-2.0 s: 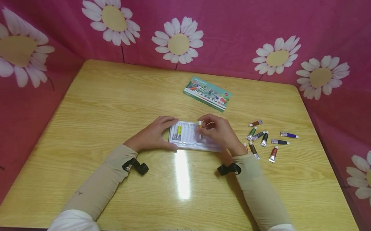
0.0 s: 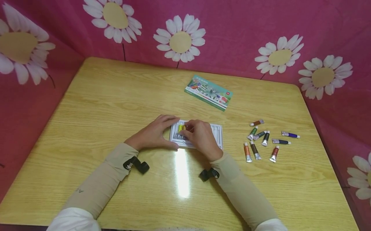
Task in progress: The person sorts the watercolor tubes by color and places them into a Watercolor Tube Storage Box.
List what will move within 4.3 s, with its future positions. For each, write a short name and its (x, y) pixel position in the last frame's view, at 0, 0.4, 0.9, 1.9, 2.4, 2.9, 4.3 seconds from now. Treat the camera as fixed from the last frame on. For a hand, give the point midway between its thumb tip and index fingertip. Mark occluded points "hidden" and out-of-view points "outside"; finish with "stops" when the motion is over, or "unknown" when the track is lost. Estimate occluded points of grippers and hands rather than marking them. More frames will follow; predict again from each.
right hand: (184, 128) (186, 127) (186, 127) (193, 124) (211, 118) (231, 116) (254, 126)

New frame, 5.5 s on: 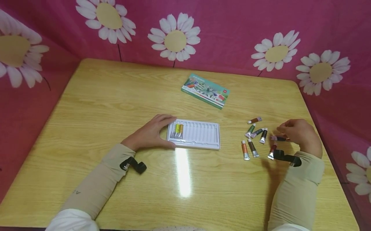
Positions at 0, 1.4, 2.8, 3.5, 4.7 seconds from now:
orange paint tube: (245, 150) (245, 150) (239, 144) (238, 143) (229, 131)
right hand: (278, 129) (261, 137) (238, 139) (236, 138) (226, 130)

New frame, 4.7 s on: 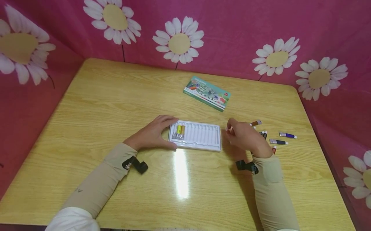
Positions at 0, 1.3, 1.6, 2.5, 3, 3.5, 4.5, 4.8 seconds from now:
orange paint tube: (230, 133) (193, 127) (188, 127) (186, 129) stops
right hand: (227, 132) (194, 124) (190, 124) (188, 127) (187, 129) (187, 129) (189, 129) (192, 128)

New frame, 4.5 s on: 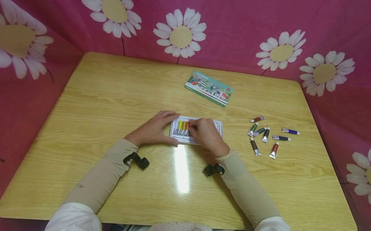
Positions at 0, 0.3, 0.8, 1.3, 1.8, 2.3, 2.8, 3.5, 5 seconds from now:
crimson red paint tube: (274, 150) (274, 150) (274, 150) (274, 150) (274, 150) (274, 150) (274, 150) (275, 150) (273, 133)
right hand: (190, 125) (194, 124) (206, 121) (219, 119) (238, 121) (255, 129) (268, 135) (273, 143) (269, 135)

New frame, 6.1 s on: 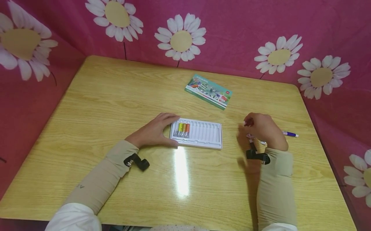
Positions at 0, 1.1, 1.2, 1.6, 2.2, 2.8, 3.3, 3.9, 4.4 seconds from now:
crimson red paint tube: (248, 123) (226, 122) (223, 123) (214, 122) (199, 125) (192, 127) stops
right hand: (242, 126) (223, 123) (220, 123) (212, 121) (199, 123) (194, 123) (194, 124) stops

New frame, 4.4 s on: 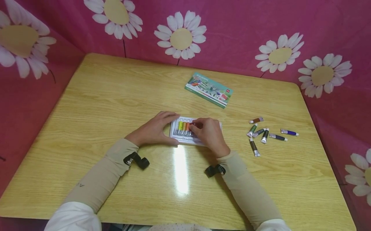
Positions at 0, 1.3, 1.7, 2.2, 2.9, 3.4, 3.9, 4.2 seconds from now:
right hand: (192, 124) (194, 124) (202, 120) (215, 115) (237, 110) (249, 113) (259, 114) (262, 115)

